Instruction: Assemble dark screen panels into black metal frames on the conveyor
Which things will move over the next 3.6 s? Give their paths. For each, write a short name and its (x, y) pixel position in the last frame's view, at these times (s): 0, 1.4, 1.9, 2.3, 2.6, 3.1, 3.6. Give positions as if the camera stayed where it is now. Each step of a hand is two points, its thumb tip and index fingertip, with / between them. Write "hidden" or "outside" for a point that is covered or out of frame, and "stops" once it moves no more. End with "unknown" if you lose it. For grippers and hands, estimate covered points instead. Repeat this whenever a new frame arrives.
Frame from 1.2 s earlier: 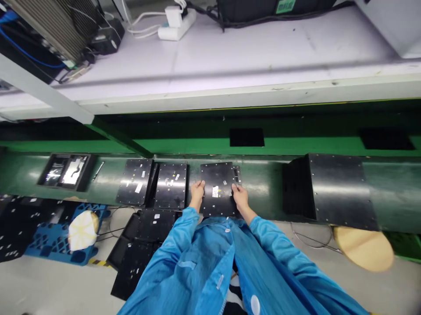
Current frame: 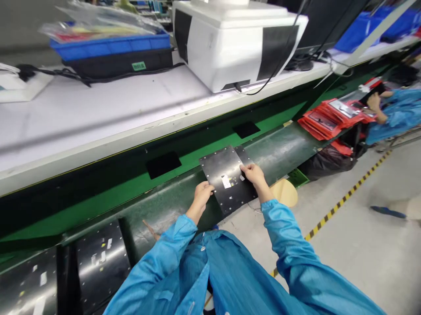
black metal cover plate with stickers: (227, 179) (243, 168) stops
black metal cover plate with stickers: (102, 262) (113, 248) (124, 231) (146, 229) (141, 237) (137, 243) (110, 250)
black metal frame: hidden (115, 251) (132, 227) (151, 224) (148, 230) (152, 227) (175, 207)
left hand: (216, 188)/(217, 186) (125, 257)/(109, 271) (133, 238)/(141, 237) unknown
right hand: (242, 167)/(245, 172) (141, 241)/(144, 234) (138, 237)/(141, 232) (153, 223)/(152, 217) (136, 228)/(142, 219) (136, 227)/(143, 218) (181, 193)/(183, 192)

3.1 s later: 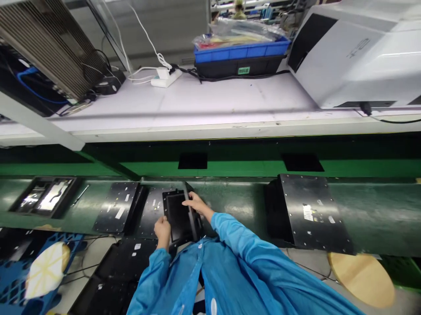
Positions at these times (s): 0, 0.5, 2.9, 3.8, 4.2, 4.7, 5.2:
black metal cover plate with stickers: (176, 217) (159, 211) stops
black metal frame: (193, 213) (213, 207) stops
dark glossy screen panel: (193, 161) (193, 161) (207, 202) (210, 200) (208, 204) (206, 216) (212, 205)
left hand: (166, 219)/(169, 219) (141, 212)/(145, 212) (203, 218)/(202, 215) (204, 214)/(202, 214) (190, 212)/(194, 212) (199, 212)/(204, 211) (198, 215)/(195, 211)
right hand: (182, 205)/(188, 201) (222, 196)/(224, 197) (218, 212)/(220, 215) (220, 212)/(222, 214) (218, 206)/(219, 188) (208, 216)/(206, 206) unknown

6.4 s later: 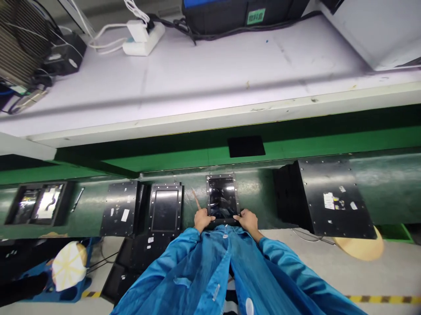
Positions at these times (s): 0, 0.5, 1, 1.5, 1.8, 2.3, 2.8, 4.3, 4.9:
black metal cover plate with stickers: (165, 208) (165, 208) (165, 208) (165, 208) (165, 208) (162, 208) (215, 204) (224, 208) (331, 197)
black metal frame: (222, 199) (222, 199) (222, 199) (222, 199) (222, 199) (222, 199) hidden (224, 210) (325, 199)
left hand: (213, 218)/(208, 217) (208, 213)/(206, 210) (210, 186)/(207, 183) (210, 183)/(208, 182) (193, 190)/(187, 186) (177, 219)/(170, 209) (205, 211)/(204, 206) (213, 210)/(214, 207) (313, 211)/(316, 200)
right hand: (235, 216)/(240, 216) (236, 208)/(238, 201) (231, 183)/(232, 179) (230, 180)/(230, 178) (231, 185)/(236, 178) (222, 205)/(222, 203) (229, 197)/(230, 198) (240, 198)/(241, 203) (360, 192)/(360, 202)

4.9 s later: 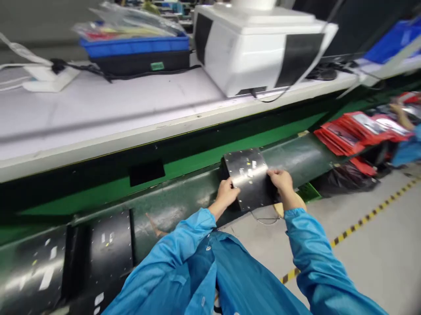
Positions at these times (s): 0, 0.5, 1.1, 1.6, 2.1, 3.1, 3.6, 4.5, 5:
black metal cover plate with stickers: (111, 254) (112, 229) (125, 222) (114, 230) (125, 232) (129, 228) stops
black metal frame: hidden (124, 227) (137, 217) (119, 221) (135, 226) (180, 207) (178, 210) stops
dark glossy screen panel: (147, 172) (147, 172) (147, 172) (147, 172) (147, 172) (96, 166) (137, 200) (169, 204) (178, 214)
left hand: (242, 192)/(243, 184) (112, 233)/(95, 243) (135, 227)/(132, 220) (112, 232)/(121, 228) (98, 244)/(106, 241) (116, 180)/(110, 182) (129, 193)/(128, 195) (175, 211)/(172, 212) unknown

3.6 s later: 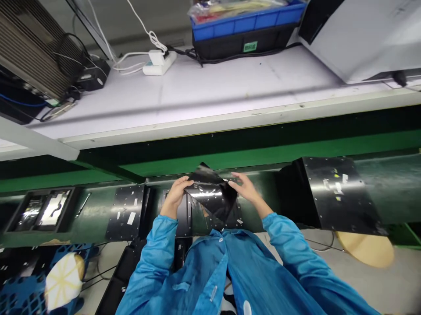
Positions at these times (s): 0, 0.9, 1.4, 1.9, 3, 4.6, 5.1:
black metal cover plate with stickers: (178, 214) (178, 214) (178, 214) (178, 214) (178, 214) (201, 208) (222, 205)
dark glossy screen panel: (212, 191) (222, 198) (225, 209) (224, 208) (223, 199) (220, 198) hidden
left hand: (194, 182)/(191, 183) (221, 207)/(217, 207) unknown
right hand: (230, 185)/(231, 179) (232, 200)/(234, 203) (235, 203)/(239, 207) (236, 227)/(242, 223) (231, 183)/(234, 181) (204, 204)/(207, 206) (234, 202)/(238, 203)

